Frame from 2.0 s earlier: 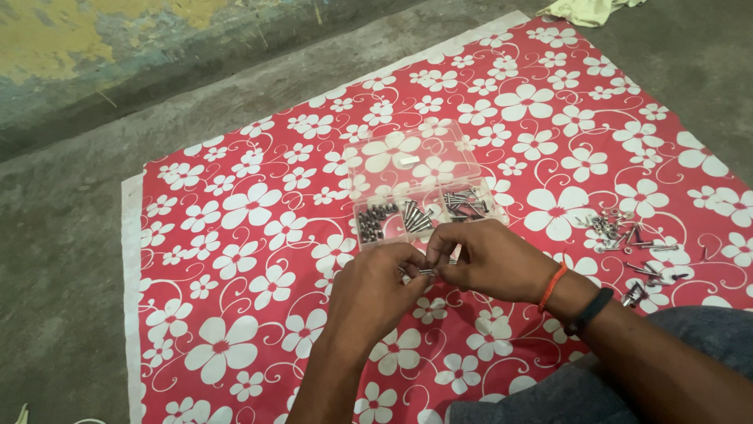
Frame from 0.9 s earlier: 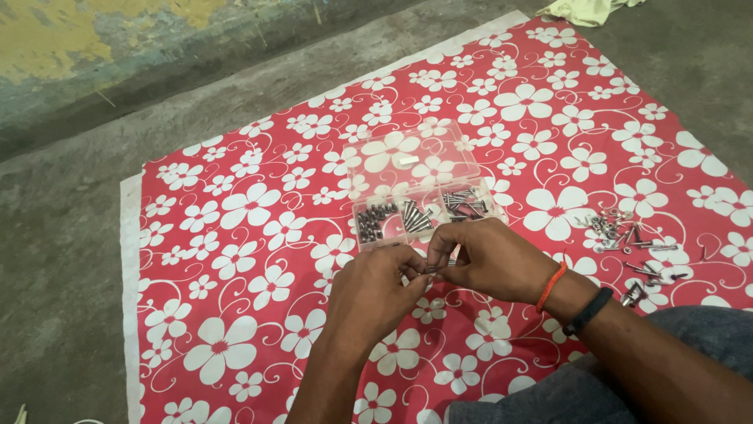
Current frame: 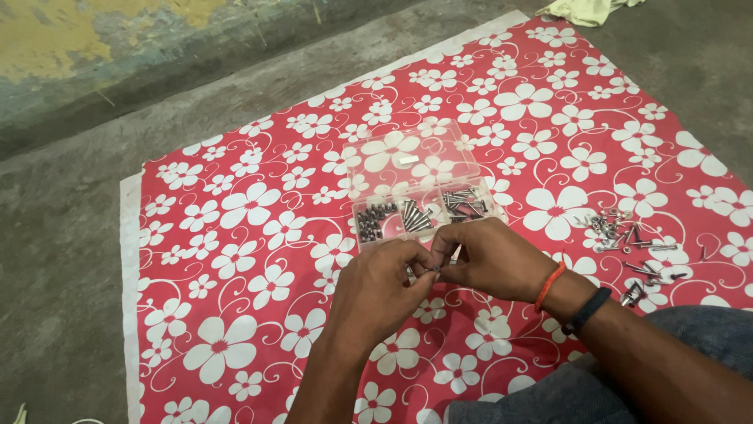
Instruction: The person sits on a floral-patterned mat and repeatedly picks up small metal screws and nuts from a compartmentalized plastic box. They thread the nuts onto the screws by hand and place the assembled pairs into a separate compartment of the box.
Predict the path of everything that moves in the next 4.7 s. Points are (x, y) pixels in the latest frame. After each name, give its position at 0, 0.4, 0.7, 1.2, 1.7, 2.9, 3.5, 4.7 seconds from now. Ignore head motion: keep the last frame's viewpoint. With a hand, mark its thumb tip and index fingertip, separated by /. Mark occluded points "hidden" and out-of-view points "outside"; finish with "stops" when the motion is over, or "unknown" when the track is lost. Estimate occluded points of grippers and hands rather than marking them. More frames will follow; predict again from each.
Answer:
small dark screw: (437, 270) (458, 233) (477, 205) hidden hidden hidden hidden hidden
left hand: (433, 277)/(426, 266) (412, 280)/(410, 279) (412, 280)/(410, 280) (412, 276)/(411, 277) (414, 276)/(414, 277) (443, 281)/(434, 273) stops
right hand: (438, 275)/(438, 262) (468, 239)/(467, 234) (486, 209)/(486, 197) (606, 184)/(607, 187) (640, 234)/(663, 230) (457, 270)/(451, 266) (446, 279)/(446, 275) (445, 277)/(447, 274)

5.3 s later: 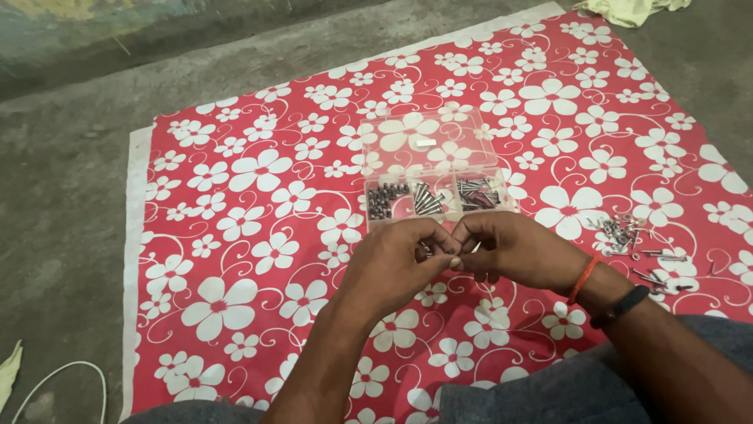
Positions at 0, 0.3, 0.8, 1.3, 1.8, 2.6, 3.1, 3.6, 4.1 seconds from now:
small dark screw: (456, 256) (457, 258) (459, 268) (458, 265) (454, 258) (511, 191) hidden hidden hidden
left hand: (453, 258)/(450, 250) (452, 262)/(448, 252) (451, 271)/(453, 260) (452, 272)/(451, 260) (443, 261)/(440, 252) (417, 232)/(413, 226) (420, 228)/(416, 226) (420, 230)/(416, 226) (437, 240)/(437, 232)
right hand: (455, 264)/(454, 261) (457, 264)/(454, 260) (459, 269)/(457, 265) (458, 270)/(456, 264) (466, 261)/(464, 256) (521, 194)/(520, 190) (682, 216)/(694, 213) (669, 282)/(669, 269) (627, 234)/(620, 229)

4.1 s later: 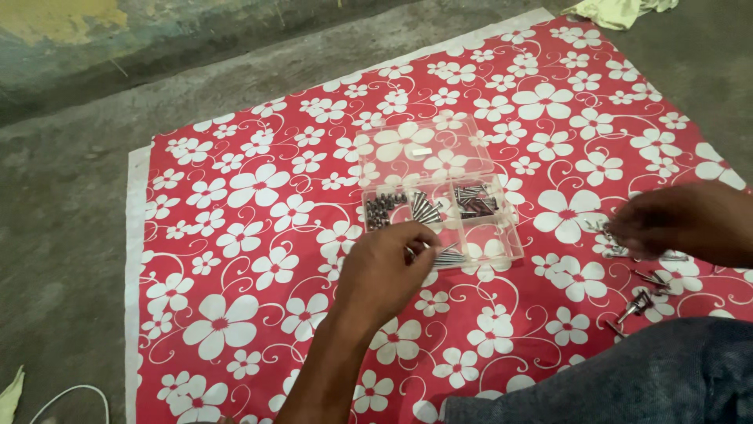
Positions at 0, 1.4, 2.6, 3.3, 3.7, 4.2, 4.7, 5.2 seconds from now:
bunch of silver screws: (414, 250) (440, 282) (436, 278) hidden hidden hidden hidden hidden
small dark screw: hidden (468, 296) (459, 295) (461, 287) (493, 255) stops
left hand: (433, 250)/(434, 242) (464, 301)/(466, 286) (468, 301)/(461, 287) (450, 293)/(446, 270) (434, 277)/(434, 264) (434, 275)/(434, 264) (427, 279)/(428, 269) (383, 295)/(386, 291)
right hand: (629, 236)/(621, 231) (473, 298)/(465, 287) (472, 294)/(470, 289) (473, 284)/(476, 278) (541, 206)/(545, 198) (657, 279)/(669, 277) (643, 293)/(656, 295) (587, 278)/(603, 278)

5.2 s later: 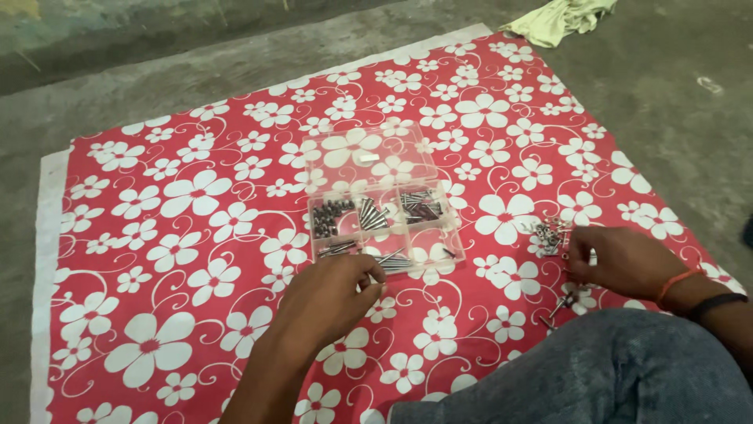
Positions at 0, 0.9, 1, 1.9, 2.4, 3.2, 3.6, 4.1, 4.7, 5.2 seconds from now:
bunch of silver screws: hidden (417, 263) (417, 261) (415, 254) (414, 256) (410, 250) (407, 253) (407, 253) (410, 251) (417, 258)
small dark screw: hidden (438, 242) (438, 244) (441, 252) (436, 252) (480, 184) hidden hidden hidden hidden
left hand: (373, 288)/(376, 285) (442, 272)/(433, 255) (443, 266)/(432, 254) (442, 261)/(433, 252) (440, 259)/(429, 246) (423, 252)/(426, 235) (420, 252)/(422, 238) (419, 250)/(422, 237) (430, 260)/(428, 239) (445, 267)/(440, 245)
right hand: (568, 268)/(583, 268) (446, 249)/(444, 246) (447, 247)/(447, 247) (447, 249)/(440, 259) (450, 250)/(445, 250) (491, 186)/(491, 184) (501, 226)/(505, 227) (499, 235)/(508, 229) (451, 240)/(451, 243) (443, 253)/(435, 261)

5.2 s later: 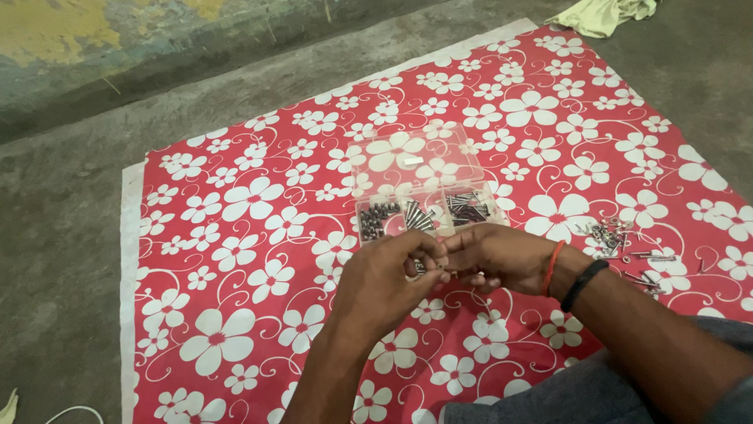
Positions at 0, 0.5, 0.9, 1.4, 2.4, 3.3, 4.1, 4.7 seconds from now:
small dark screw: (444, 266) (440, 253) (479, 198) hidden hidden hidden hidden hidden
left hand: (445, 276)/(439, 253) (433, 271)/(436, 244) (420, 250)/(426, 232) (420, 248)/(424, 235) (417, 250)/(423, 237) (422, 253)/(426, 238) (425, 255)/(430, 241) (449, 267)/(439, 253)
right hand: (444, 261)/(436, 270) (450, 252)/(445, 259) (489, 200)/(488, 197) (491, 194)/(488, 186) (664, 317)/(634, 294) (624, 294)/(619, 283) (621, 270)/(626, 267) (449, 272)/(450, 260)

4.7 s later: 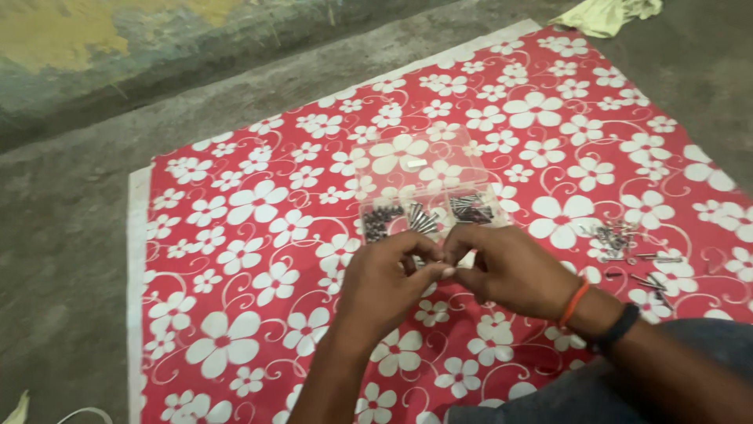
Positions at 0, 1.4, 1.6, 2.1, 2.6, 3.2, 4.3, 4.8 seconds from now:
left hand: (449, 270)/(439, 257) (441, 274)/(437, 259) (440, 277)/(435, 263) (442, 277)/(438, 262) (432, 273)/(427, 258) (433, 273)/(428, 258) (438, 268)/(433, 260) (442, 278)/(438, 262)

